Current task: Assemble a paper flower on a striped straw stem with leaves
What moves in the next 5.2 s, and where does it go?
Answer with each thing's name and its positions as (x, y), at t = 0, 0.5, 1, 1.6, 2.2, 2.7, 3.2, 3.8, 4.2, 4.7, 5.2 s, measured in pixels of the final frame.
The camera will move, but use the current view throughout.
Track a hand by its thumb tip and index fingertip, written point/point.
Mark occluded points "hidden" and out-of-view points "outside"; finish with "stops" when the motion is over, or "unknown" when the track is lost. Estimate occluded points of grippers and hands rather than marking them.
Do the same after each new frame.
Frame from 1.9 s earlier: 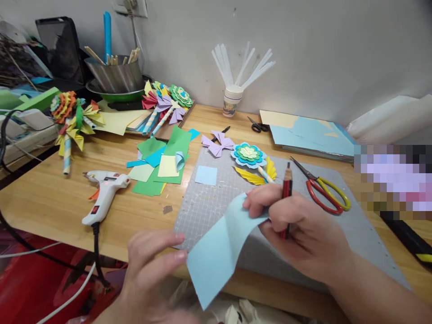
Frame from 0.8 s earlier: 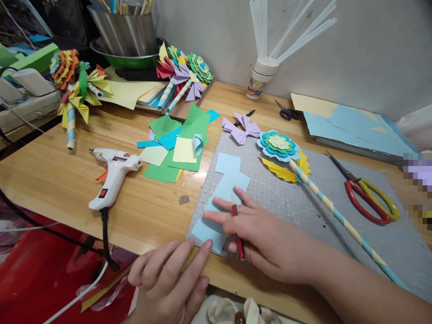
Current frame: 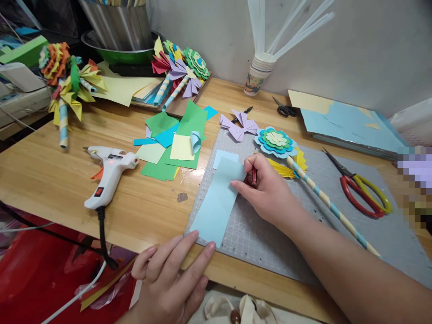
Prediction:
red pencil: (254, 176) (250, 174) (250, 175) (248, 175) (246, 172) stops
left hand: (201, 270)/(212, 247) (200, 277)/(207, 253) (208, 274)/(213, 240) (208, 273)/(213, 241) (222, 265)/(218, 240) (226, 261)/(221, 234) (226, 259)/(223, 224) (214, 257)/(220, 231) (208, 260)/(218, 233) stops
right hand: (235, 183)/(246, 176) (231, 181)/(242, 173) (230, 181)/(241, 173) (230, 180)/(240, 173) (230, 180)/(238, 171) (229, 179)/(237, 170) stops

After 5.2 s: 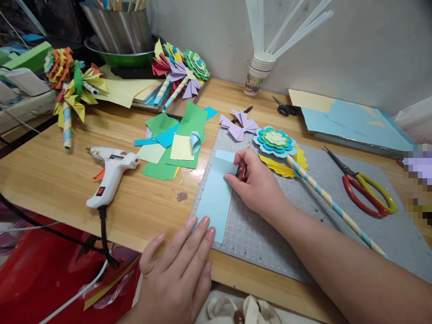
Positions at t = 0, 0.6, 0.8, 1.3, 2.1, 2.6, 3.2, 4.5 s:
light blue paper strip: (216, 198) (216, 198) (216, 198) (219, 176) (214, 187) (212, 187) (216, 195) (265, 207)
red pencil: (244, 170) (244, 170) (245, 170) (227, 186) (225, 197) (224, 198) (261, 163) (268, 180)
left hand: (209, 258)/(219, 231) (213, 257)/(217, 232) (218, 256)/(218, 226) (219, 253)/(215, 222) (219, 252)/(216, 220) (218, 251)/(216, 219) (205, 256)/(212, 238) (281, 258)/(279, 248)
right hand: (229, 176)/(235, 167) (229, 176)/(234, 167) (231, 172)/(236, 163) (208, 185)/(202, 191) (210, 200)/(215, 207) (209, 200)/(214, 207) (238, 164)/(250, 156) (312, 216)/(279, 191)

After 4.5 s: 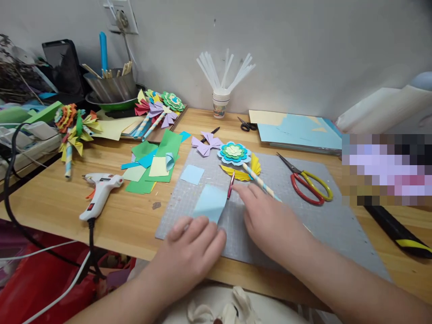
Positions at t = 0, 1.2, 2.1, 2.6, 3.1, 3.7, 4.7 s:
light blue paper strip: (210, 205) (219, 201) (216, 201) (217, 202) (217, 202) (219, 202) (217, 205)
left hand: (215, 240)/(221, 235) (218, 204)/(213, 207) (215, 201)/(209, 205) (215, 201)/(209, 204) (215, 200)/(209, 204) (217, 200)/(218, 204) (216, 201)/(217, 203)
right hand: (252, 209)/(231, 193) (248, 225)/(224, 217) (247, 247)/(225, 226) (243, 240)/(222, 221) (244, 240)/(223, 222) (250, 238)/(226, 221) (225, 239)/(206, 229)

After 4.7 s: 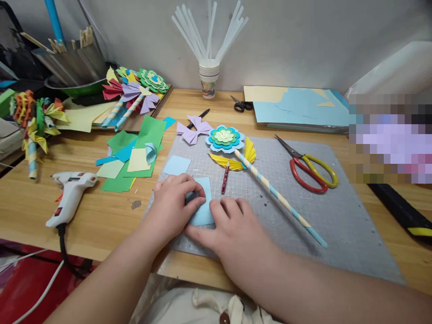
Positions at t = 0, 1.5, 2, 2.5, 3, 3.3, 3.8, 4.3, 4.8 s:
light blue paper strip: (202, 202) (198, 200) (197, 202) (200, 200) (235, 225) (232, 235) (235, 240) stops
left hand: (202, 197)/(203, 199) (187, 242)/(200, 230) (165, 235)/(180, 236) (204, 220)/(197, 218) (229, 209)/(225, 213) (227, 208)/(228, 205) (227, 208)/(228, 209) (230, 216)/(220, 221) (229, 220)/(222, 231)
right hand: (211, 239)/(190, 230) (234, 233)/(212, 230) (236, 234)/(213, 231) (229, 237)/(218, 221) (235, 218)/(228, 224) (234, 208)/(226, 205) (234, 207)/(224, 208) (255, 224)/(238, 206) (238, 223)/(240, 229)

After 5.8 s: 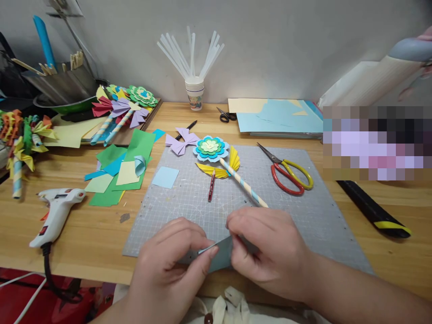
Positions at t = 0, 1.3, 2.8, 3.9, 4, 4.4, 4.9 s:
light blue paper strip: (219, 254) (230, 255) (200, 235) (201, 240) (202, 240) (200, 240) (199, 239)
left hand: (211, 248)/(212, 260) (186, 234)/(188, 237) (164, 232)/(170, 225) (170, 253)/(183, 235) (169, 254)/(183, 236) (169, 254)/(183, 236) (170, 246)/(178, 224)
right hand: (239, 235)/(235, 246) (232, 220)/(241, 230) (225, 222)/(234, 232) (234, 228)/(241, 240) (236, 228)/(243, 241) (228, 237)/(239, 239) (209, 265)/(205, 221)

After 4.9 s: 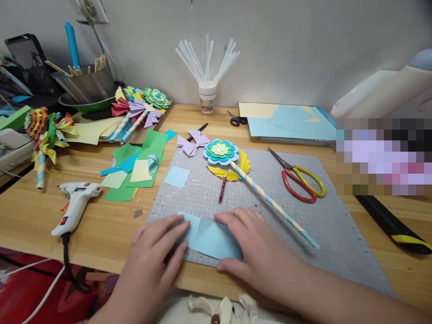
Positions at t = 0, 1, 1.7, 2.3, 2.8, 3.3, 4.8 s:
light blue paper strip: (211, 238) (217, 222) (232, 226) (178, 170) (183, 166) (187, 167) (141, 148)
light blue paper square: hidden hidden (192, 221) (190, 225) (190, 225) (190, 225) (228, 197)
blue paper flower with striped stem and yellow leaves: (235, 167) (235, 167) (235, 167) (235, 167) (235, 167) (235, 167) (249, 152)
left hand: (182, 243)/(190, 222) (190, 240)/(203, 228) (191, 246)/(205, 228) (163, 174)/(164, 173) (179, 170)/(177, 158) (179, 174)/(176, 169) (228, 194)/(223, 199)
right hand: (220, 265)/(216, 221) (237, 215)/(230, 201) (249, 219)/(239, 210) (248, 219)/(255, 234) (238, 231)/(258, 252) (234, 239)/(255, 257) (278, 192)/(262, 181)

